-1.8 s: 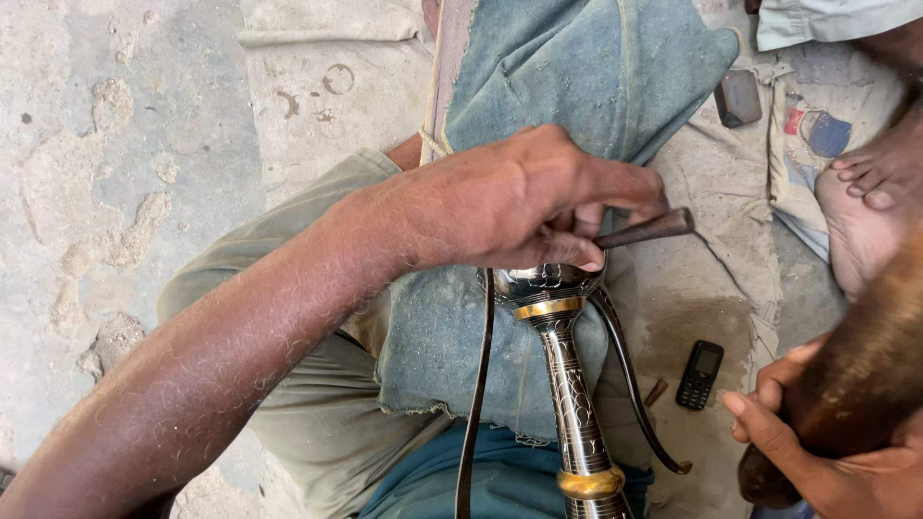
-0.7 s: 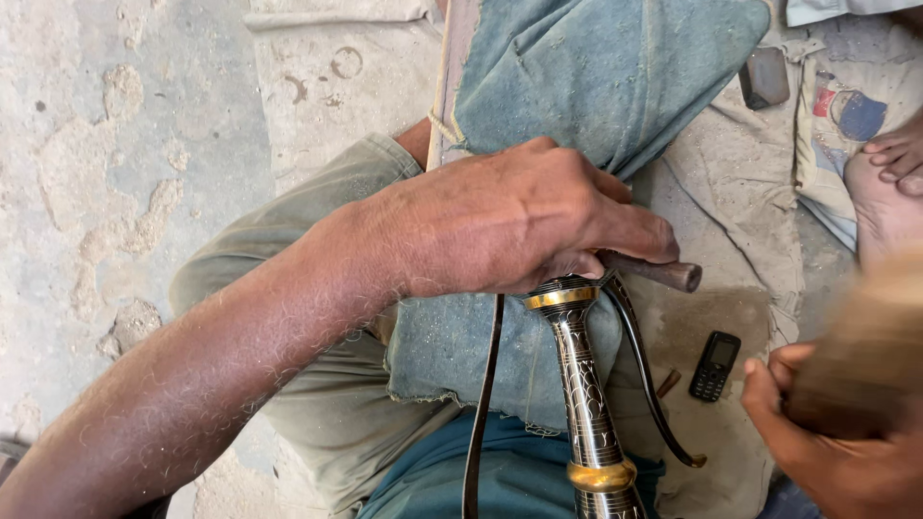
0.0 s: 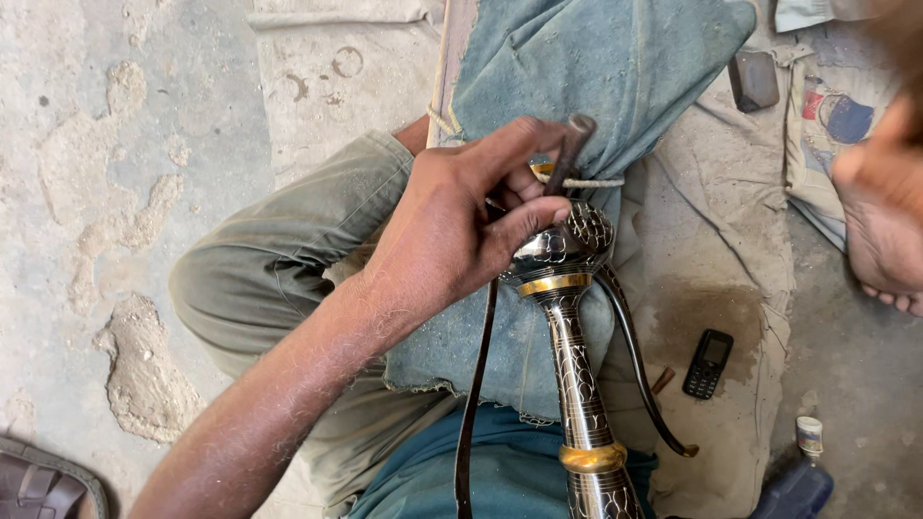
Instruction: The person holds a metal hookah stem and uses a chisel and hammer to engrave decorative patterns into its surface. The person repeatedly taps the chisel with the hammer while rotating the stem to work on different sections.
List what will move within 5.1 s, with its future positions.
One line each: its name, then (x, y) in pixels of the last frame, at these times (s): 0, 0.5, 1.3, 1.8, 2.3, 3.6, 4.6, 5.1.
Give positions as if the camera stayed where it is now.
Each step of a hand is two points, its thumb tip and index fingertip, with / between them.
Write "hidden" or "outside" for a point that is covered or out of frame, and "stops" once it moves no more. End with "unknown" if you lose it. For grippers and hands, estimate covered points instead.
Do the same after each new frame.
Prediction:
small steel chisel: (565, 161) (518, 166) (507, 182) (497, 218) (447, 58) (615, 151) (585, 163) (597, 160)
wooden mallet stick: (903, 72) (764, 27) (725, 91) (690, 187) (662, 264) outside (805, 221) (754, 216)
engraved black and brass hookah stem: (568, 339) (573, 335) (575, 322) (603, 303) (573, 291) (564, 324) (563, 325) (567, 333)
left hand: (566, 214)/(564, 143) (540, 199)/(514, 140) (533, 211)/(496, 172) (533, 224)/(476, 187) (451, 82)/(434, 56) (618, 205)/(595, 158) (596, 209)/(579, 152) (604, 209)/(591, 158)
right hand: (806, 190)/(813, 162) (791, 186)/(797, 150) (798, 184)/(807, 135) unknown

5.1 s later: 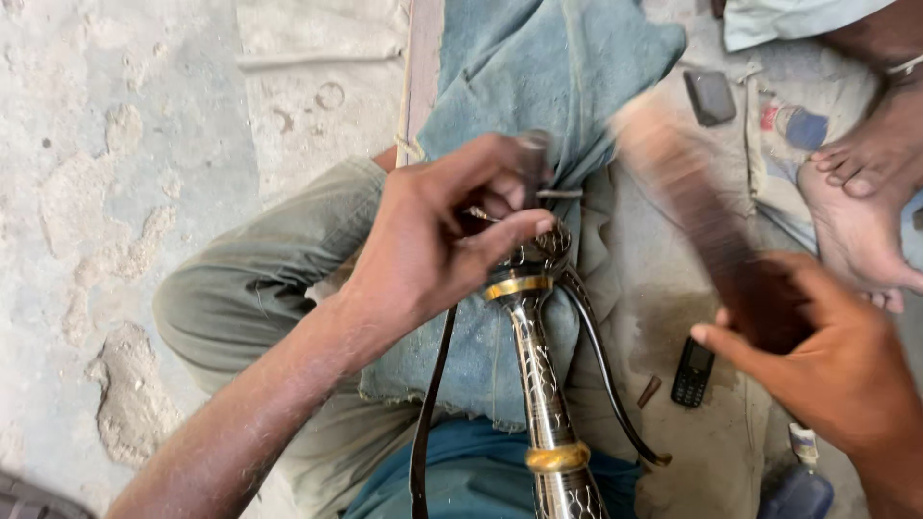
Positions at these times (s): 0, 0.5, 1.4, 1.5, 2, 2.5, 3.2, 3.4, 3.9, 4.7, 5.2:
small steel chisel: (532, 179) (565, 189) (616, 237) (629, 245) (489, 151) (494, 134) (493, 131) (512, 132) (555, 145) (495, 145) (491, 139)
wooden mallet stick: (710, 231) (867, 246) (801, 255) (848, 329) (721, 295) (876, 156) outside (683, 52) (800, 65) (692, 54) (778, 51)
engraved black and brass hookah stem: (532, 346) (530, 344) (537, 352) (541, 350) (541, 346) (511, 327) (515, 321) (518, 324) (527, 326) (526, 328) (517, 327)
left hand: (541, 223)/(528, 177) (569, 223)/(552, 176) (593, 264)/(621, 217) (595, 275)/(629, 231) (506, 189)/(498, 135) (513, 165)/(494, 125) (514, 161)/(493, 134) (530, 171)/(511, 128) (557, 185)/(563, 124) (521, 180)/(484, 158) (519, 181)/(488, 136)
right hand: (705, 338)/(732, 277) (777, 267)/(786, 265) (741, 343)/(766, 335) (745, 349)/(763, 343) (668, 345)/(692, 322) (771, 296)/(801, 243) (745, 70)/outside (779, 122)/(706, 52) (793, 195)/(769, 122) (779, 197)/(778, 135) (797, 196)/(810, 139)

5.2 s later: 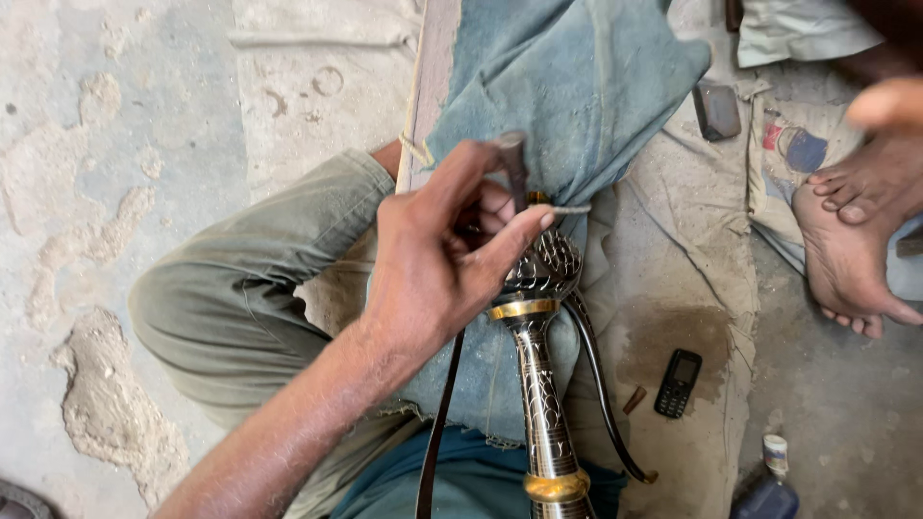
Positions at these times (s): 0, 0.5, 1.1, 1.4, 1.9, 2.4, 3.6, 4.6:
small steel chisel: (518, 179) (557, 170) (635, 215) (640, 243) (559, 178) (588, 195) (551, 210) (579, 213)
wooden mallet stick: (791, 80) (891, 84) (757, 282) (808, 352) (828, 404) (734, 129) (701, 126) (753, 154)
left hand: (544, 224)/(514, 176) (570, 216)/(546, 174) (614, 251)/(659, 183) (608, 264)/(668, 221) (574, 228)/(551, 178) (592, 241)/(586, 181) (568, 249)/(549, 188) (580, 250)/(568, 207)
right hand: (797, 224)/(813, 169) (797, 195)/(825, 143) (735, 367)/(756, 356) (698, 379)/(721, 361) (808, 317)/(823, 308) (755, 189)/(776, 182) (789, 229)/(806, 196) (769, 249)/(785, 181)

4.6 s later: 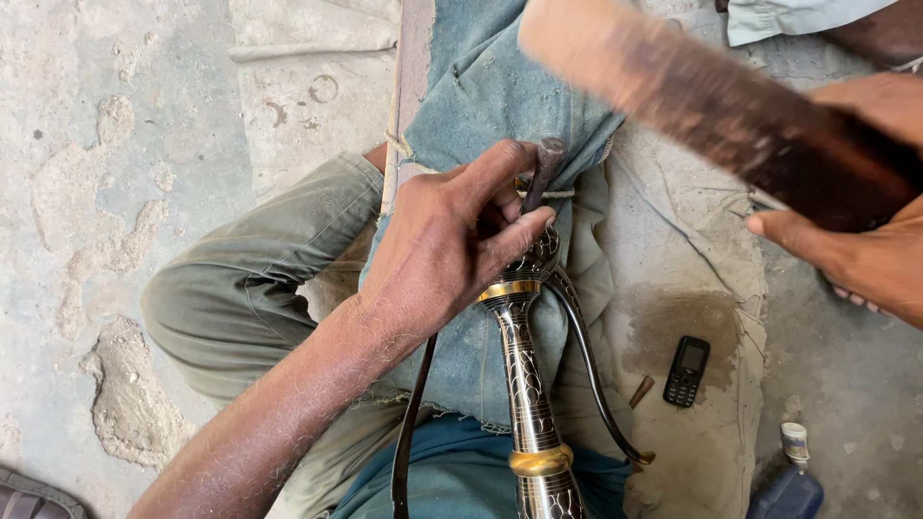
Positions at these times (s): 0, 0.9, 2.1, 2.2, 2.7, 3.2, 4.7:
small steel chisel: (538, 183) (618, 231) (585, 202) (589, 206) (547, 221) (510, 235) (630, 308)
wooden mallet stick: (728, 123) (823, 302) (852, 235) (844, 201) (719, 225) (703, 182) (679, 317)
left hand: (542, 220)/(527, 178) (593, 260)/(641, 207) (568, 242)/(590, 181) (564, 244)/(590, 183) (534, 260)/(517, 220) (528, 261)/(476, 257) (633, 270)/(590, 275)
right hand: (752, 217)/(764, 148) (718, 326)/(736, 328) (765, 318)/(781, 311) (774, 311)/(783, 291) (794, 261)/(799, 208) (818, 266)/(827, 193) (645, 308)/(676, 304)

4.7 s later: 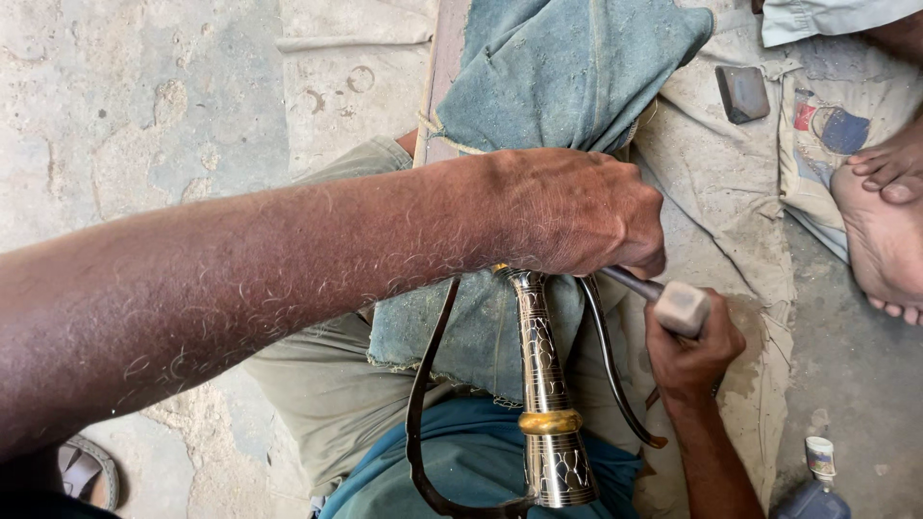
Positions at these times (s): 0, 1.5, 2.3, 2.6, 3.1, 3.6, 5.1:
small steel chisel: (632, 281) (580, 205) (472, 185) (537, 178) (569, 205) (529, 191) (482, 193)
wooden mallet stick: (684, 313) (765, 205) (880, 180) (883, 257) (748, 270) (738, 200) (703, 105)
engraved black and brass hookah stem: (535, 317) (530, 309) (509, 314) (520, 306) (518, 307) (503, 304) (515, 307)
left hand: (636, 244)/(595, 249) (564, 232)/(580, 188) (512, 210)/(491, 190) (533, 221)/(542, 171) (549, 234)/(593, 181) (526, 222)/(537, 172) (508, 214)/(457, 211)
right hand: (650, 304)/(681, 300) (762, 287)/(789, 269) (897, 257)/(882, 260) (803, 323)/(824, 263) (699, 336)/(747, 306) (746, 305)/(761, 254) (816, 220)/(823, 170)

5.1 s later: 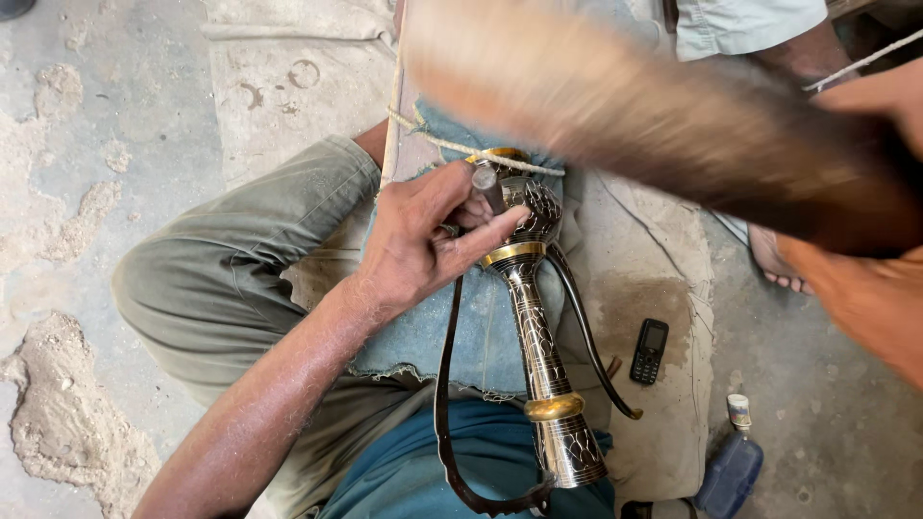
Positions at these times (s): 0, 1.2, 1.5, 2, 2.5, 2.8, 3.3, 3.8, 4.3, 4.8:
small steel chisel: (493, 196) (594, 198) (618, 233) (613, 257) (620, 224) (528, 158) (591, 212) (594, 241) (561, 192) (504, 175)
wooden mallet stick: (678, 123) (832, 322) (742, 296) (713, 310) (759, 312) (718, 302) (792, 323) (800, 311) (824, 225) (743, 116)
engraved black and brass hookah stem: (529, 307) (547, 306) (552, 311) (553, 310) (563, 316) (556, 315) (545, 304) (543, 301) (535, 296) (533, 296)
left hand: (519, 217)/(468, 214) (577, 239)/(605, 176) (587, 252)/(646, 218) (594, 236)/(632, 239) (630, 213)/(660, 204) (540, 200)/(538, 167) (566, 233)/(615, 186) (566, 237)/(620, 220) (547, 219)/(571, 166) (521, 205)/(497, 172)
right hand: (773, 222)/(776, 181) (765, 305)/(804, 295) (652, 307)/(679, 295) (661, 302)/(698, 293) (673, 303)/(700, 300) (670, 314)/(682, 305) (701, 326)/(727, 313) (701, 294)/(725, 286) (750, 264)/(770, 246) (772, 241)/(783, 228)

